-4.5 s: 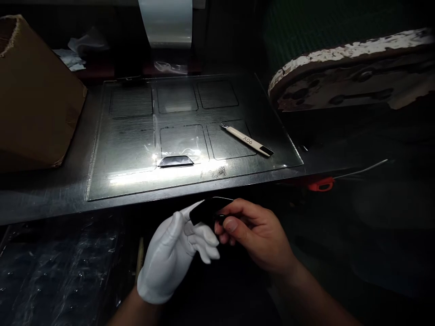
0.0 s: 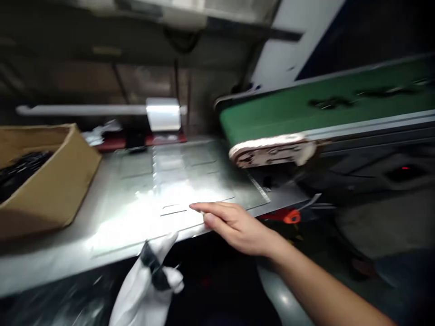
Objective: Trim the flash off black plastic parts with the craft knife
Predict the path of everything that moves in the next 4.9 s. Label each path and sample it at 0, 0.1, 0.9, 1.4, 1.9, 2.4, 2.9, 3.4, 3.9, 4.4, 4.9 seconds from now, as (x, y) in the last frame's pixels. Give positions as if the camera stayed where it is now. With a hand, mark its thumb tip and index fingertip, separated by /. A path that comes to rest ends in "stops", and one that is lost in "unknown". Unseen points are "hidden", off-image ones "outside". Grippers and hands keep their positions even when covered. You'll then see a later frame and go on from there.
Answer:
craft knife with cream handle: (216, 216) (195, 243) (189, 283) (185, 298) (186, 267) (186, 263) (186, 272) (188, 280) (189, 281) (189, 277) (191, 283)
black plastic part: (155, 267) (155, 275) (166, 298) (166, 295) (174, 297) (178, 298) (169, 291) (170, 290) (169, 281) (164, 273) (165, 273)
left hand: (147, 265)/(159, 245) (144, 270)/(158, 249) (160, 295)/(180, 264) (159, 287)/(178, 267) (168, 295)/(184, 279) (181, 290)/(188, 276) (165, 287)/(175, 259) (167, 286)/(173, 261) (165, 282)/(169, 260) (162, 273)/(168, 255) (162, 271)/(166, 256)
right hand: (203, 219)/(191, 210) (195, 245)/(181, 240) (187, 290)/(178, 292) (190, 303)/(174, 300) (195, 269)/(177, 262) (195, 267)/(182, 257) (191, 274)/(189, 279) (197, 280)/(194, 283) (202, 280)/(200, 285) (201, 277)/(200, 281) (204, 279)/(206, 286)

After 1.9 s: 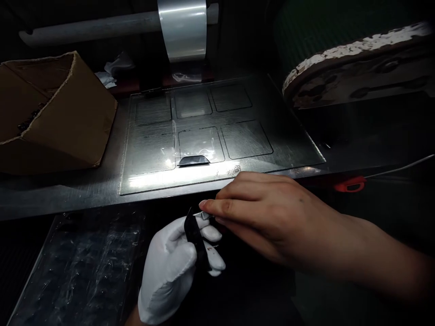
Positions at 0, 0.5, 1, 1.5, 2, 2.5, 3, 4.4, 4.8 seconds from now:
craft knife with cream handle: (211, 216) (210, 212) (210, 220) (211, 226) (212, 227) (213, 224) (214, 228) (273, 139) (273, 139)
orange air blow gun: (350, 186) (350, 186) (350, 186) (350, 186) (350, 186) (350, 186) (350, 186) outside (284, 259)
black plastic part: (196, 239) (200, 239) (191, 232) (193, 231) (191, 223) (186, 215) (186, 216) hidden (208, 228)
left hand: (190, 237)/(208, 225) (204, 234)/(212, 223) (187, 229)/(198, 206) (189, 227)/(196, 207) (187, 223)/(192, 206) (184, 216)/(190, 201) (184, 214)/(188, 201) unknown
right hand: (222, 221)/(200, 209) (220, 217)/(205, 205) (216, 224)/(213, 227) (222, 229)/(218, 230) (227, 229)/(224, 233) (226, 227)/(224, 229) (229, 229)/(231, 235) outside (288, 271)/(293, 268)

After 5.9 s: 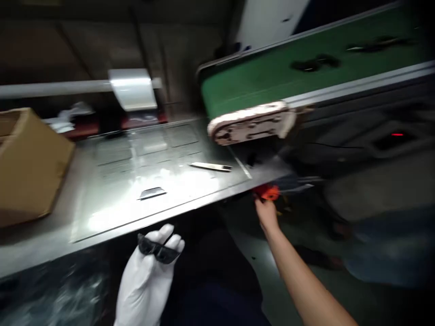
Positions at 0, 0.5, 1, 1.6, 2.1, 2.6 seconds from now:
craft knife with cream handle: (211, 167) (211, 167) (211, 167) (204, 167) (146, 176) (203, 168)
orange air blow gun: (268, 193) (256, 186) (256, 186) (256, 186) (256, 186) hidden
black plastic part: (158, 249) (125, 228) (147, 177) (150, 178) stops
left hand: (145, 256)/(150, 239) (134, 229)/(132, 213) (135, 219)/(138, 200) (124, 192)/(125, 180) (131, 189)/(135, 183) (131, 190)/(141, 183)
right hand: (248, 191)/(247, 192) (140, 230)/(138, 229) (155, 175)/(161, 176) (202, 169)/(202, 166) (146, 181)/(140, 181) (207, 170)/(200, 166)

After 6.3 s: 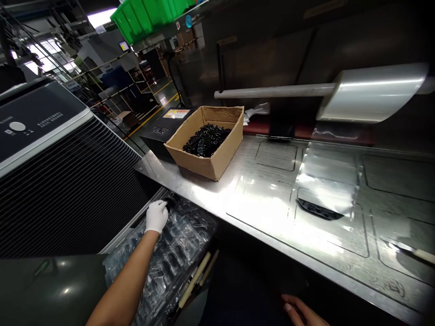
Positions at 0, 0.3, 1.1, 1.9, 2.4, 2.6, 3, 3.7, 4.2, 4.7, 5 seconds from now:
black plastic part: (320, 210) (320, 210) (323, 213) hidden hidden hidden (320, 225) stops
black plastic part: (169, 204) (172, 201) hidden hidden hidden hidden hidden (232, 229) stops
black plastic part: hidden hidden hidden hidden hidden hidden (357, 286) (320, 303) (320, 303) (336, 302) (343, 307)
left hand: (171, 208)/(168, 204) (175, 206)/(172, 204) (332, 218)/(331, 224) unknown

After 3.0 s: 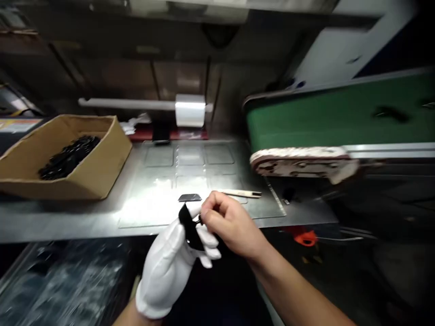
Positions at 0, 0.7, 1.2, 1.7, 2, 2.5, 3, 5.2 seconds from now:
craft knife with cream handle: (239, 193) (239, 193) (239, 193) (239, 193) (239, 193) (239, 193) (239, 193) (220, 217)
black plastic part: (190, 227) (181, 252) (182, 253) (192, 243) (194, 244) (183, 268) (184, 266) hidden
left hand: (182, 224)/(206, 216) (168, 242)/(188, 226) (170, 240)/(190, 228) (181, 229)/(199, 222) (184, 233)/(202, 224) (175, 261)/(197, 241) (169, 255)/(190, 242) unknown
right hand: (200, 219)/(206, 219) (189, 232)/(193, 242) (189, 234)/(194, 248) (194, 234)/(196, 248) (199, 233)/(200, 246) (196, 253)/(194, 258) (198, 266)/(188, 258) (223, 221)/(214, 219)

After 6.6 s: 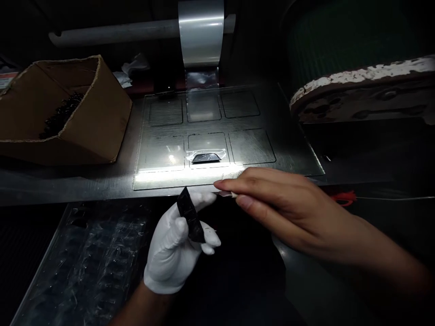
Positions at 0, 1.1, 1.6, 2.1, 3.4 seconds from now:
craft knife with cream handle: (231, 195) (212, 199) (213, 208) (213, 212) (265, 145)
black plastic part: (191, 216) (200, 225) (175, 205) (176, 208) hidden
left hand: (186, 213)/(204, 196) (199, 214)/(214, 214) (170, 204)/(178, 193) (178, 208)/(180, 196) unknown
right hand: (238, 205)/(213, 189) (229, 195)/(223, 199) (217, 211)/(215, 208) (227, 210)/(218, 209) (315, 196)/(310, 192)

